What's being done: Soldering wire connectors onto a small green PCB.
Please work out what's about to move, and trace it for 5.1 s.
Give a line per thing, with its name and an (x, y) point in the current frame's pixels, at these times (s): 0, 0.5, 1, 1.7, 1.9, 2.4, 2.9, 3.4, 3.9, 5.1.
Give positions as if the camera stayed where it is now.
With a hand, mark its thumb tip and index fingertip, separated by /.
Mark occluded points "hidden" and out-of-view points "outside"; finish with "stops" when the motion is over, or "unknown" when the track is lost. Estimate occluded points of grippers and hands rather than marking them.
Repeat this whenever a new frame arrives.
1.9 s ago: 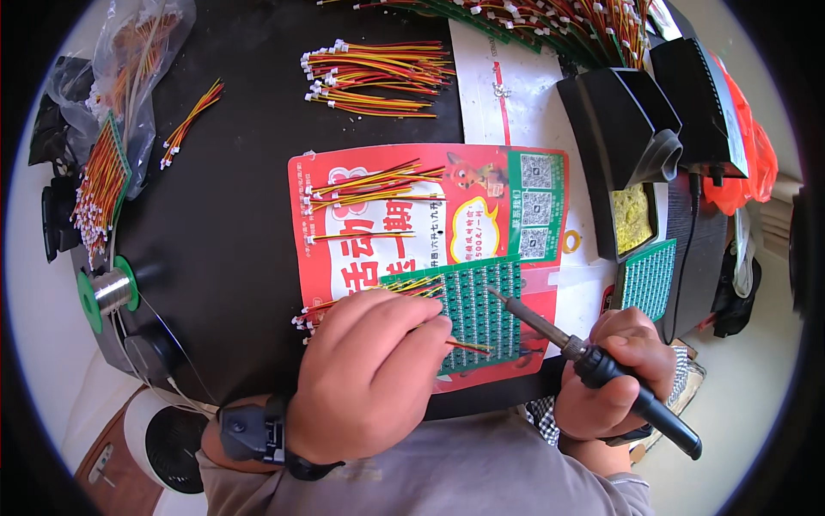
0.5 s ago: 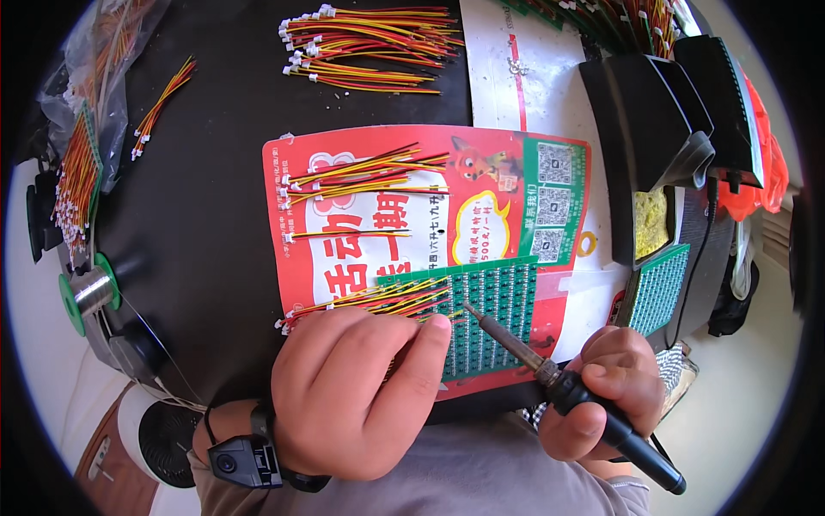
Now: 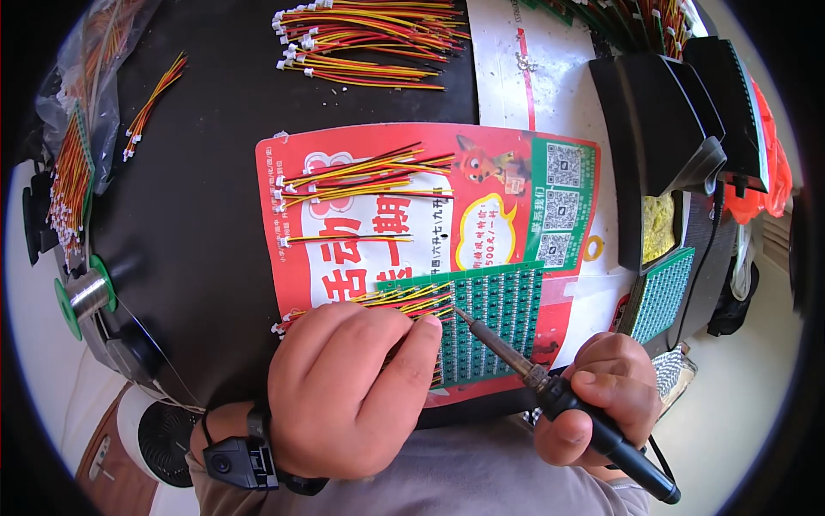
black soldering iron: (559, 399) (557, 396) (567, 403) (558, 399) (558, 400) (568, 403) (560, 399) (557, 400) (560, 399) (532, 468)
left hand: (401, 341)/(423, 320) (398, 338)/(424, 322) (397, 345)/(427, 330) (413, 353)/(419, 332) (414, 352)/(417, 332) (413, 348)/(417, 329) (396, 345)/(418, 325) (394, 347)/(416, 327) (392, 347)/(417, 326) (394, 337)/(408, 322)
right hand: (519, 418)/(580, 382) (516, 422)/(578, 381) (527, 441)/(589, 386) (513, 425)/(579, 383) (513, 426)/(579, 382) (525, 446)/(587, 386) (524, 433)/(583, 382) (519, 430)/(581, 383) (516, 428)/(581, 382) (506, 502)/outside

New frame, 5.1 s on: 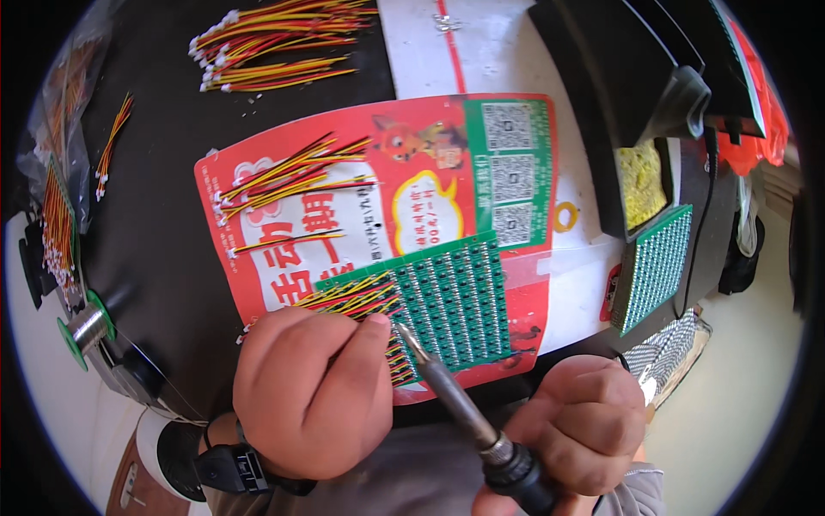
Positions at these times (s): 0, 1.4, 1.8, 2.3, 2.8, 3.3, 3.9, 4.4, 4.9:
black soldering iron: (513, 470) (587, 406) (584, 393) (564, 399) (542, 402) (526, 395) (544, 398) (538, 399) (533, 395)
red-yellow-black wire connector: (285, 241) (287, 393) (355, 375) (391, 365) (378, 319) (379, 314) (380, 313) (380, 327) (382, 321)
left hand: (365, 335)/(372, 320) (251, 360)/(261, 353) (356, 403)/(343, 383) (367, 371)/(392, 368) (366, 341)/(383, 322) (370, 338)/(388, 311) (370, 344)/(388, 309) (379, 353)/(383, 327) (374, 336)/(392, 318)
right hand: (486, 506)/outside (558, 488)/(636, 409) (559, 475)/(617, 382) (569, 468)/(592, 383) (512, 456)/(571, 385) (510, 452)/(555, 376) (536, 463)/(572, 381) (525, 457)/(567, 376) (486, 434)/(560, 377)

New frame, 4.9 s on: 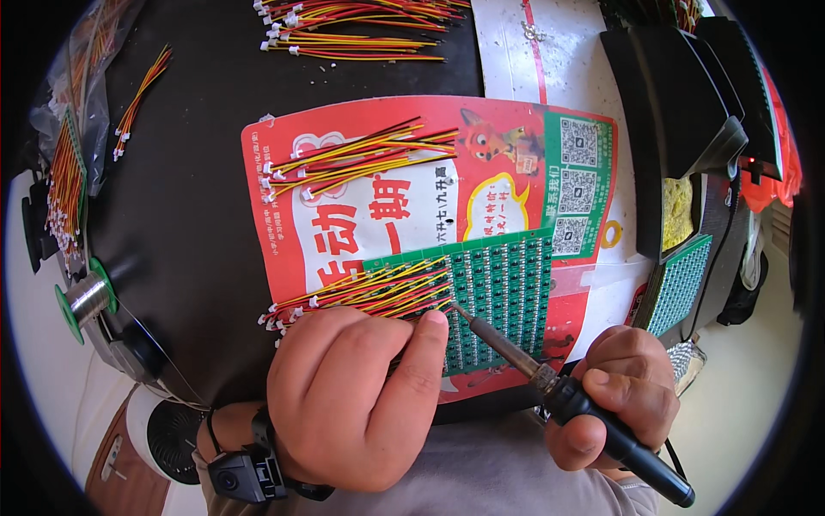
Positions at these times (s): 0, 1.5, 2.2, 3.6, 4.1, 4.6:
red-yellow-black wire connector: (414, 317) (409, 314) (398, 310) (401, 297) stops
left hand: (404, 333)/(431, 316) (401, 335)/(429, 314) (395, 328)/(413, 316) (403, 321)/(414, 304) (403, 322)/(418, 305) unknown
right hand: (519, 437)/(592, 383) (569, 464)/(601, 389) (547, 464)/(606, 384) (517, 442)/(597, 374) (513, 441)/(595, 372) (548, 460)/(601, 380)

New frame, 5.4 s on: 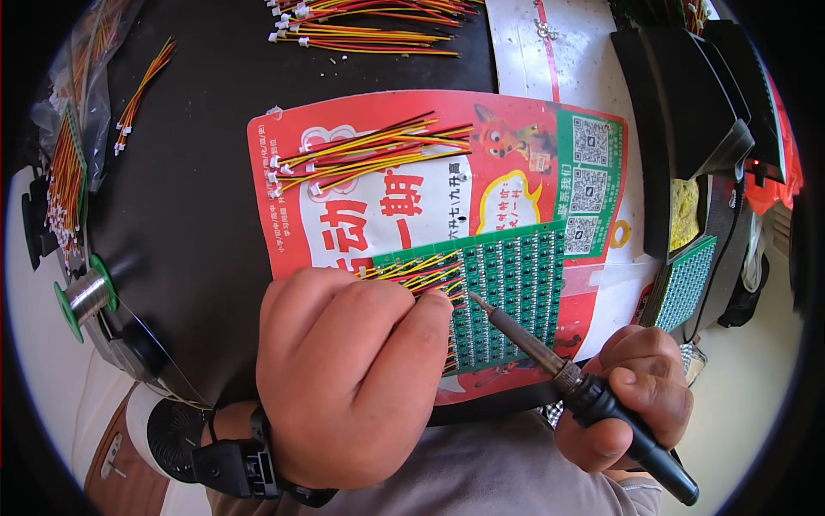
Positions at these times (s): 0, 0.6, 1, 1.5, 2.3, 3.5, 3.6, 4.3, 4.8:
black soldering iron: (589, 399) (623, 354) (572, 305) (568, 294) (566, 292) (644, 367) (645, 366) (615, 424) (599, 413)
red-yellow-black wire connector: hidden hidden hidden hidden hidden (370, 391) (395, 419) (440, 368) (424, 332)
left hand: (407, 314)/(426, 304) (409, 315)/(425, 300) (396, 320)/(417, 301) (339, 318)/(372, 291) (350, 318)/(360, 306) (338, 362)/(334, 372) (363, 378)/(361, 385) (399, 364)/(429, 365) (405, 345)/(437, 335)
right hand: (580, 465)/(616, 378) (541, 454)/(629, 398) (504, 349)/(522, 339) (488, 342)/(535, 338) (507, 351)/(508, 328) (540, 394)/(601, 401) (538, 396)/(609, 401) (548, 492)/(630, 405) (576, 478)/(617, 393)

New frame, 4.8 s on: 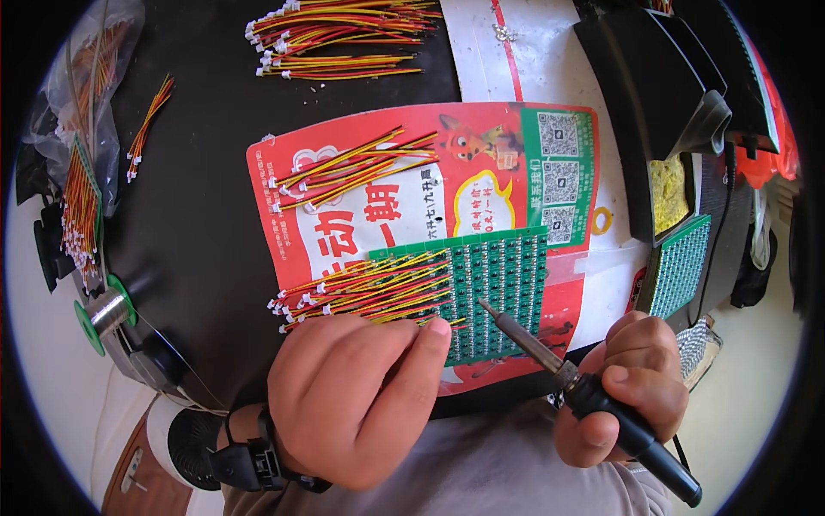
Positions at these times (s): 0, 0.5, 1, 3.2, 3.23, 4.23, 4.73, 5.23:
black soldering iron: (588, 396) (564, 394) (561, 389) (560, 395) (560, 395) (565, 401) (596, 406) (603, 407)
left hand: (404, 339)/(429, 327) (414, 342)/(422, 313) (405, 334)/(427, 316) (414, 348)/(422, 322) (414, 348)/(422, 321) (413, 348)/(421, 319) (412, 333)/(426, 324) (279, 212)/(269, 201)
right hand: (567, 461)/(605, 376) (516, 417)/(582, 381) (513, 415)/(583, 376) (536, 440)/(592, 382) (536, 439)/(595, 382) (533, 443)/(591, 384) (590, 465)/(637, 392) (575, 473)/(643, 385)

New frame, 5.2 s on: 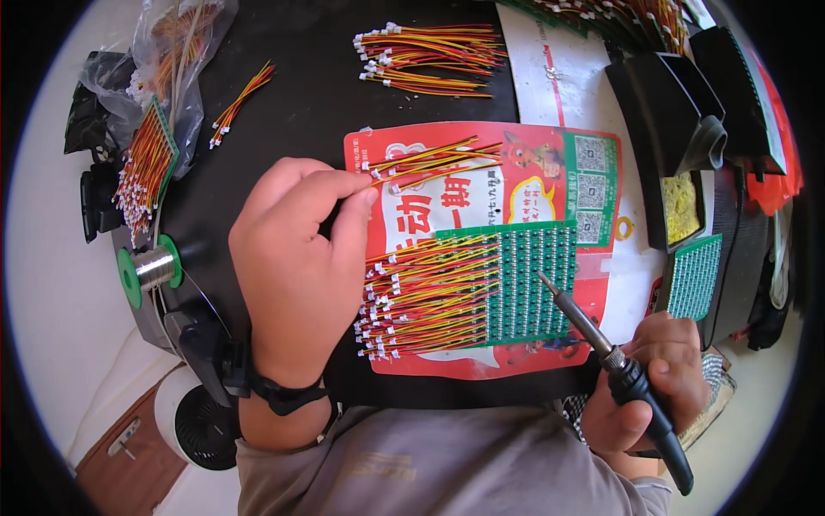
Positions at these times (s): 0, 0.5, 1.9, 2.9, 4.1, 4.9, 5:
black soldering iron: (625, 378) (656, 381) (585, 377) (584, 375) (587, 376) stops
red-yellow-black wire connector: (425, 172) (439, 391) (461, 303) (462, 305) stops
left hand: (358, 196)/(353, 184) (410, 356)/(414, 310) (455, 327)/(473, 302) (456, 333)/(470, 301) (447, 331)/(477, 312) stops
right hand: (602, 440)/(659, 361) (636, 475)/(688, 360) (555, 393)/(605, 364) (551, 390)/(604, 362) (556, 392)/(606, 363) stops

